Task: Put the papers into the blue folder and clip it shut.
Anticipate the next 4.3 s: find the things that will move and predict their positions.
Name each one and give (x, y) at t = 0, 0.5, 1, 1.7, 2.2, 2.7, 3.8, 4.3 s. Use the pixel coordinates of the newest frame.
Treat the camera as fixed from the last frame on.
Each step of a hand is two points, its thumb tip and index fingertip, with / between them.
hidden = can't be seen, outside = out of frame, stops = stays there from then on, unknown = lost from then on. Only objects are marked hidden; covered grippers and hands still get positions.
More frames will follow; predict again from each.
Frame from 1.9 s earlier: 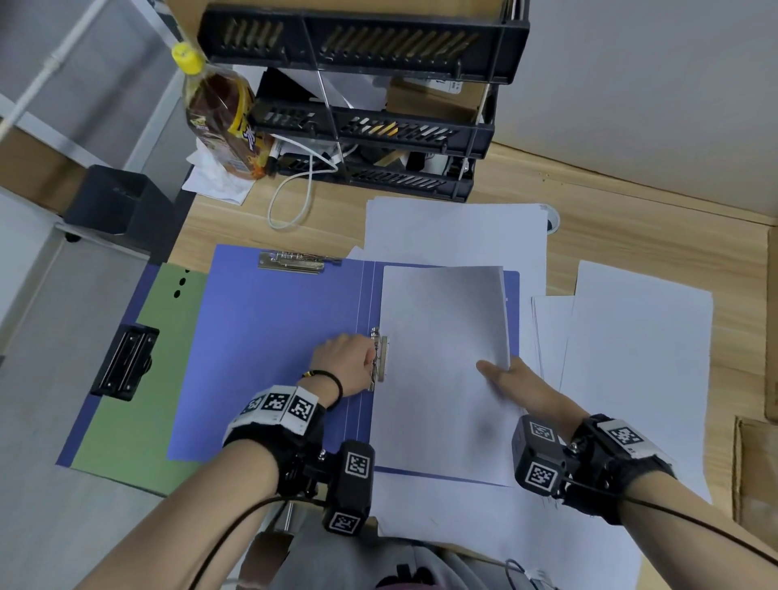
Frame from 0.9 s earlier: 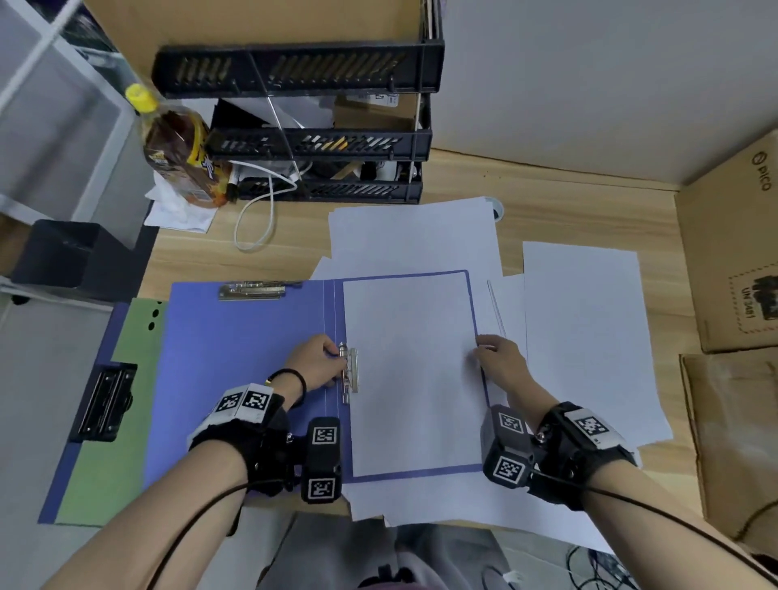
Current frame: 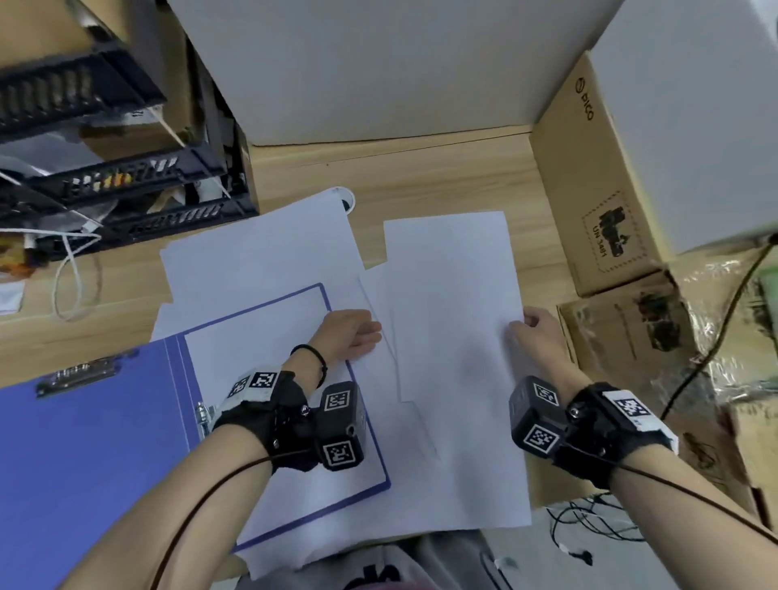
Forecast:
gathered bundle of white sheets: (450, 310) (442, 297) (323, 249) (192, 351) (230, 358) (300, 408) stops
left hand: (374, 314)/(376, 319) (407, 327)/(401, 318) (273, 295)/(263, 270) (142, 358)/(118, 335) (162, 371)/(163, 346) (218, 378)/(220, 361) (181, 281)/(167, 273) (186, 285)/(172, 273)
right hand: (516, 328)/(518, 317) (492, 325)/(499, 325) (386, 291)/(387, 291) (288, 334)/(252, 312) (311, 358)/(284, 343) (353, 389)/(334, 375) (347, 246)/(343, 245) (333, 243)/(345, 240)

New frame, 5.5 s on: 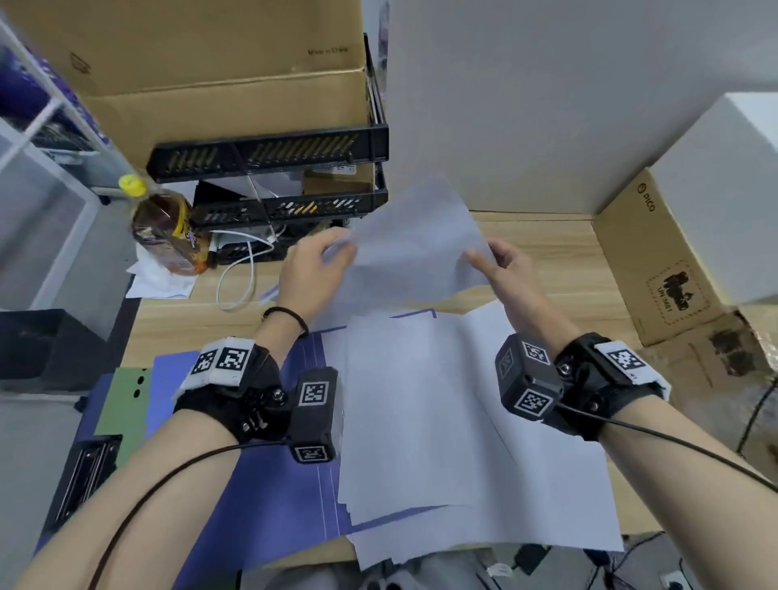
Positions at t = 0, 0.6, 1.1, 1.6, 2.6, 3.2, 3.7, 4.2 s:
gathered bundle of white sheets: (407, 414) (407, 414) (416, 424) (423, 420) (417, 395) (407, 400) (411, 416) (411, 416)
few white sheets: (401, 255) (406, 363) (416, 416) (428, 413) hidden hidden hidden hidden
white sheet of paper: (511, 365) (511, 365) (511, 365) (511, 365) (524, 356) (526, 332) (443, 413) hidden
left hand: (352, 243)/(353, 255) (351, 341)/(360, 330) (355, 375)/(358, 375) (384, 383)/(383, 371) (380, 358)/(387, 342) (384, 377)/(388, 369) (366, 393)/(371, 381) (387, 387)/(382, 370)
right hand: (465, 251)/(461, 245) (467, 346)/(458, 336) (477, 406)/(480, 397) (477, 411)/(471, 400) (540, 380)/(553, 367) (518, 300)/(510, 295) (454, 385)/(475, 391) (438, 402)/(448, 392)

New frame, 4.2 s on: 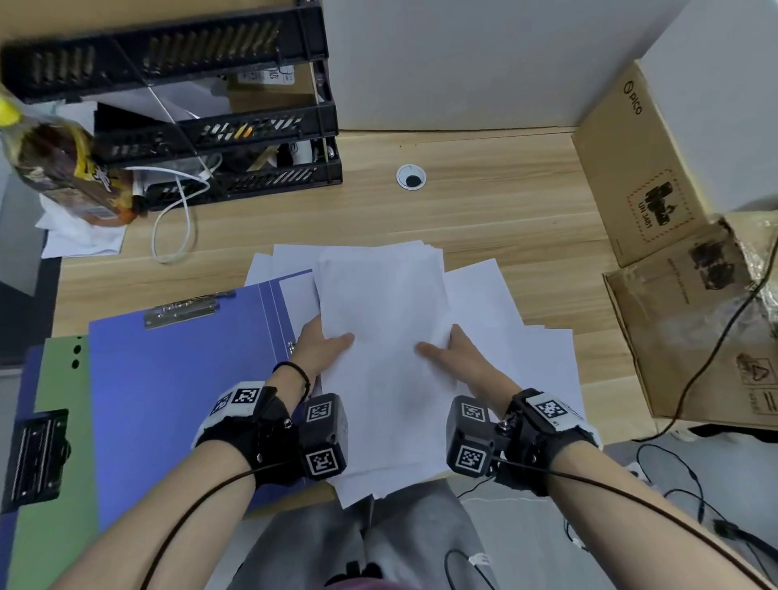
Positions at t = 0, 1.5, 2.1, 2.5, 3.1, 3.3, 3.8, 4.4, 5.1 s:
gathered bundle of white sheets: (384, 359) (348, 272) (349, 247) (349, 270) (324, 355) (322, 334) (309, 249) (322, 251) (354, 261)
left hand: (355, 333)/(349, 315) (278, 257)/(280, 222) (267, 253)/(265, 228) (269, 263)/(275, 238) (239, 257)/(252, 235) (213, 287)/(219, 258) (168, 249)/(161, 203) (185, 268)/(191, 241) (112, 261)/(155, 236)
right hand: (410, 343)/(422, 331) (437, 243)/(420, 221) (431, 216)/(406, 203) (416, 216)/(398, 218) (362, 263)/(366, 273) (397, 274)/(380, 268) (431, 215)/(395, 209) (419, 221)/(393, 212) (426, 214)/(420, 216)

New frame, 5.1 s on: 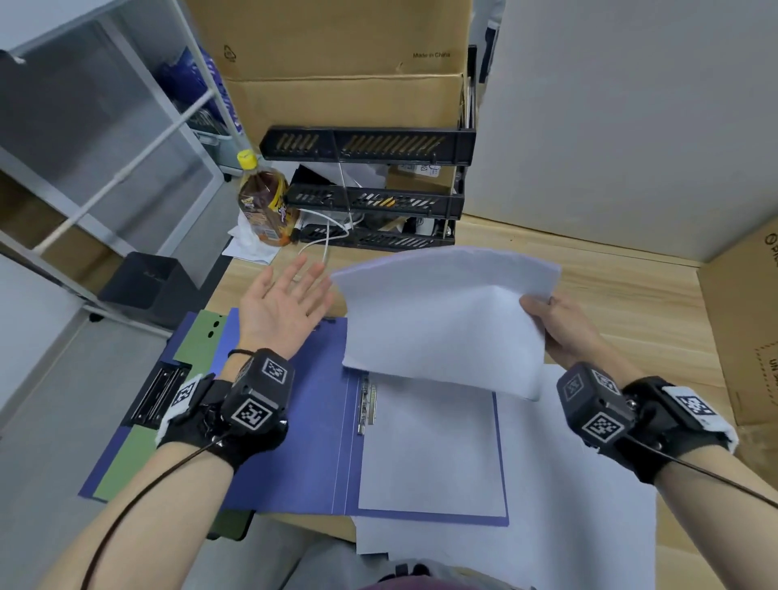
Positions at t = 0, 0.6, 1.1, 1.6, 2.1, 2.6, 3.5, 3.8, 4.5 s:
gathered bundle of white sheets: (444, 319) (353, 309) (302, 373) (304, 367) (291, 404) (284, 421) (281, 406) (282, 405) (289, 409)
left hand: (276, 267)/(306, 258) (328, 328)/(329, 316) (267, 384)/(259, 381) (256, 337)/(265, 331) (230, 391)/(245, 377) (228, 387)/(232, 390) (232, 357)/(242, 350) (238, 354)/(256, 342) (246, 344)/(238, 320)
right hand: (518, 301)/(512, 301) (409, 357)/(402, 336) (369, 333)/(350, 349) (345, 358)/(341, 360) (347, 376)/(339, 391) (341, 384)/(336, 393) (352, 368)/(341, 361) (349, 358)/(349, 350) (358, 335)/(353, 338)

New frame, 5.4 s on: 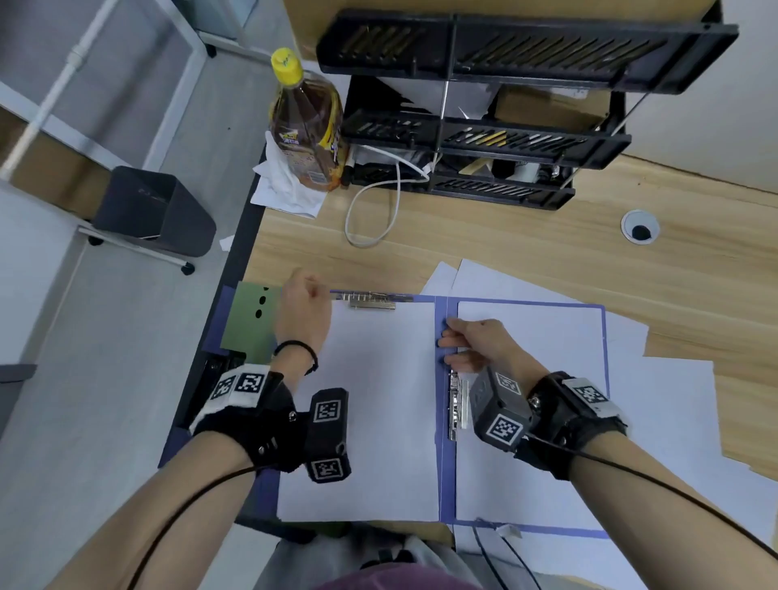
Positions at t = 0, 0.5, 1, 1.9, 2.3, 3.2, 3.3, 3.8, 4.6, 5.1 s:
left hand: (318, 283)/(322, 280) (302, 313)/(305, 318) (299, 316)/(297, 315) (402, 286)/(406, 281) (386, 287)/(395, 296) (316, 288)/(314, 275) (341, 273)/(345, 263) (378, 275)/(379, 297) (329, 296)/(300, 265) (257, 336)/(265, 318)
right hand: (444, 317)/(443, 332) (434, 332)/(438, 336) (427, 326)/(437, 329) (447, 318)/(451, 339) (435, 319)/(438, 327) (431, 314)/(440, 326) (456, 302)/(462, 323) (473, 304)/(462, 332) (468, 303)/(458, 328) (451, 314)/(441, 332)

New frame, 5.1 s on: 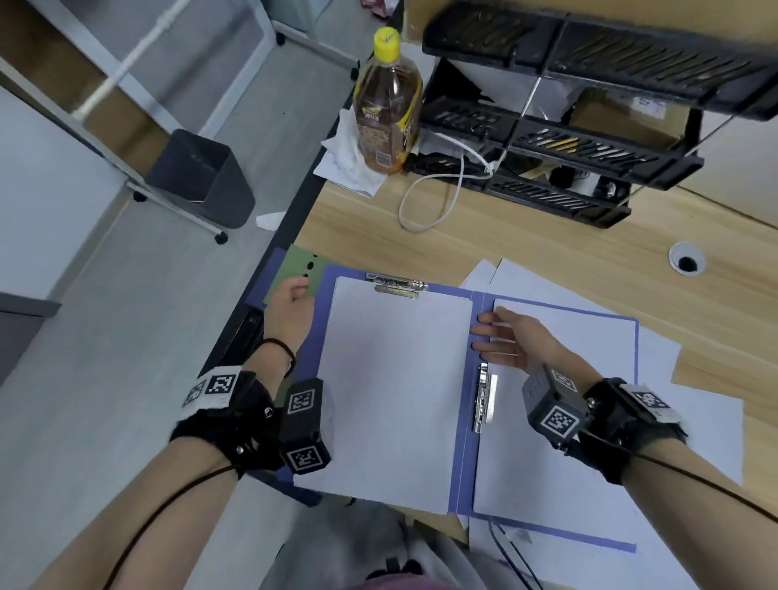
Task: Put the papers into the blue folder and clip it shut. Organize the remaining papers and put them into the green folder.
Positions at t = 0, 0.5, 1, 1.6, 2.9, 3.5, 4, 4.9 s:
blue folder: (472, 399) (473, 418) (590, 488) (576, 441) (601, 419) (770, 401) outside outside
left hand: (302, 297)/(309, 282) (324, 358)/(326, 360) (561, 356)/(594, 377) (485, 403)/(497, 405) (544, 386)/(546, 367) (718, 381)/(692, 345) (770, 347)/(740, 308) (701, 341)/(712, 334)
right hand: (491, 308)/(478, 323) (472, 355)/(461, 353) (662, 413)/(570, 411) (692, 488)/(670, 493) (735, 513)/(667, 489) outside outside outside

